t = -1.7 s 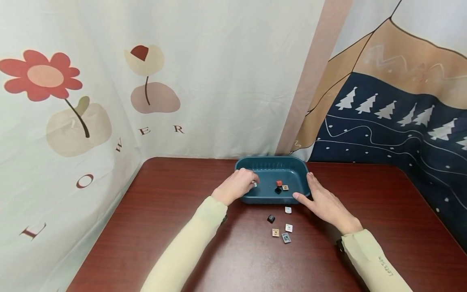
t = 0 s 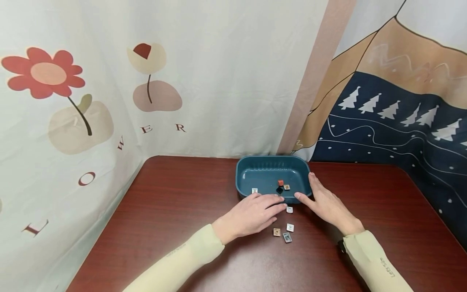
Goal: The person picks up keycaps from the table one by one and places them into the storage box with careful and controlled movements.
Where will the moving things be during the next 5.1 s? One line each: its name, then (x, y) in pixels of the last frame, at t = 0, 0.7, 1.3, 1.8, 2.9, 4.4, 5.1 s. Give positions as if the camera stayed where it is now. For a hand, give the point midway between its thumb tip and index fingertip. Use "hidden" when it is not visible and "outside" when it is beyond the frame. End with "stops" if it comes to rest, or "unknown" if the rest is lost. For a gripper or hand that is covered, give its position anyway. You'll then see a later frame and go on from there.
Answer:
left hand: (275, 213) (273, 223) (266, 224) (261, 223) (260, 199) (251, 180) (252, 182)

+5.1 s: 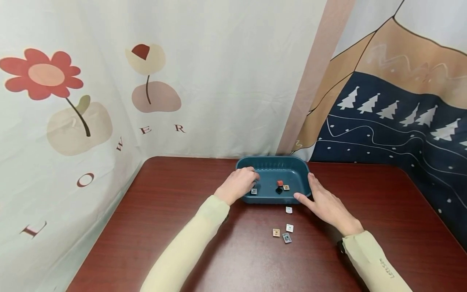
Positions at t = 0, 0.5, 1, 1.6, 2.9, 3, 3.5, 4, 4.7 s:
left hand: (252, 182) (257, 183) (264, 191) (276, 215) (278, 239) (276, 240) (272, 238) (269, 235) (264, 220)

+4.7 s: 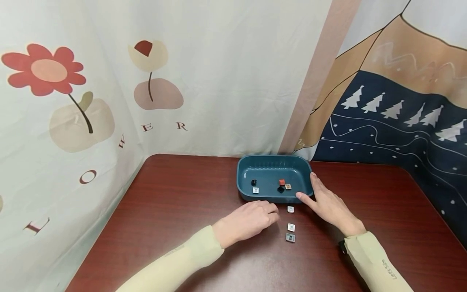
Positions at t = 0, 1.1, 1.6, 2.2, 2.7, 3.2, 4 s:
left hand: (266, 219) (266, 193) (267, 186) (266, 185) (265, 185) (262, 180) (242, 177)

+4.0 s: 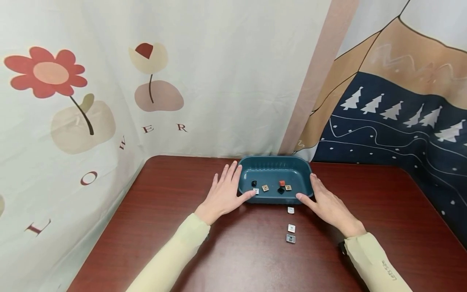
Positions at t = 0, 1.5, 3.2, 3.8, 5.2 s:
gray keycap: (291, 238) (291, 238) hidden hidden (298, 186)

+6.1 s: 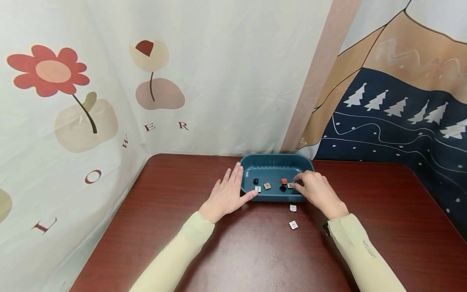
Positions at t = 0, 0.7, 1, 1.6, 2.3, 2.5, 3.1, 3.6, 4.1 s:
right hand: (288, 184) (286, 182) (287, 179) (285, 191) (281, 215) (279, 221) (280, 232) (285, 234) (287, 233)

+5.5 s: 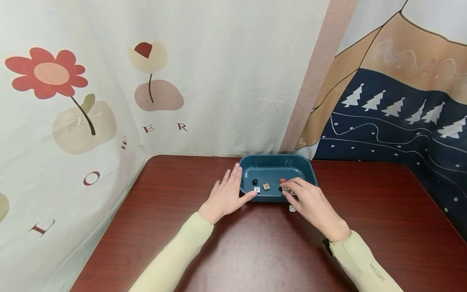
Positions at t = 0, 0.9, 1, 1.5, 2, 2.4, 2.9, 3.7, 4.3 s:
white keycap: (284, 190) (277, 181) (276, 181) (275, 187) stops
right hand: (275, 192) (268, 180) (268, 180) (269, 181) (276, 180) (278, 190) (279, 207) (279, 223) (278, 220)

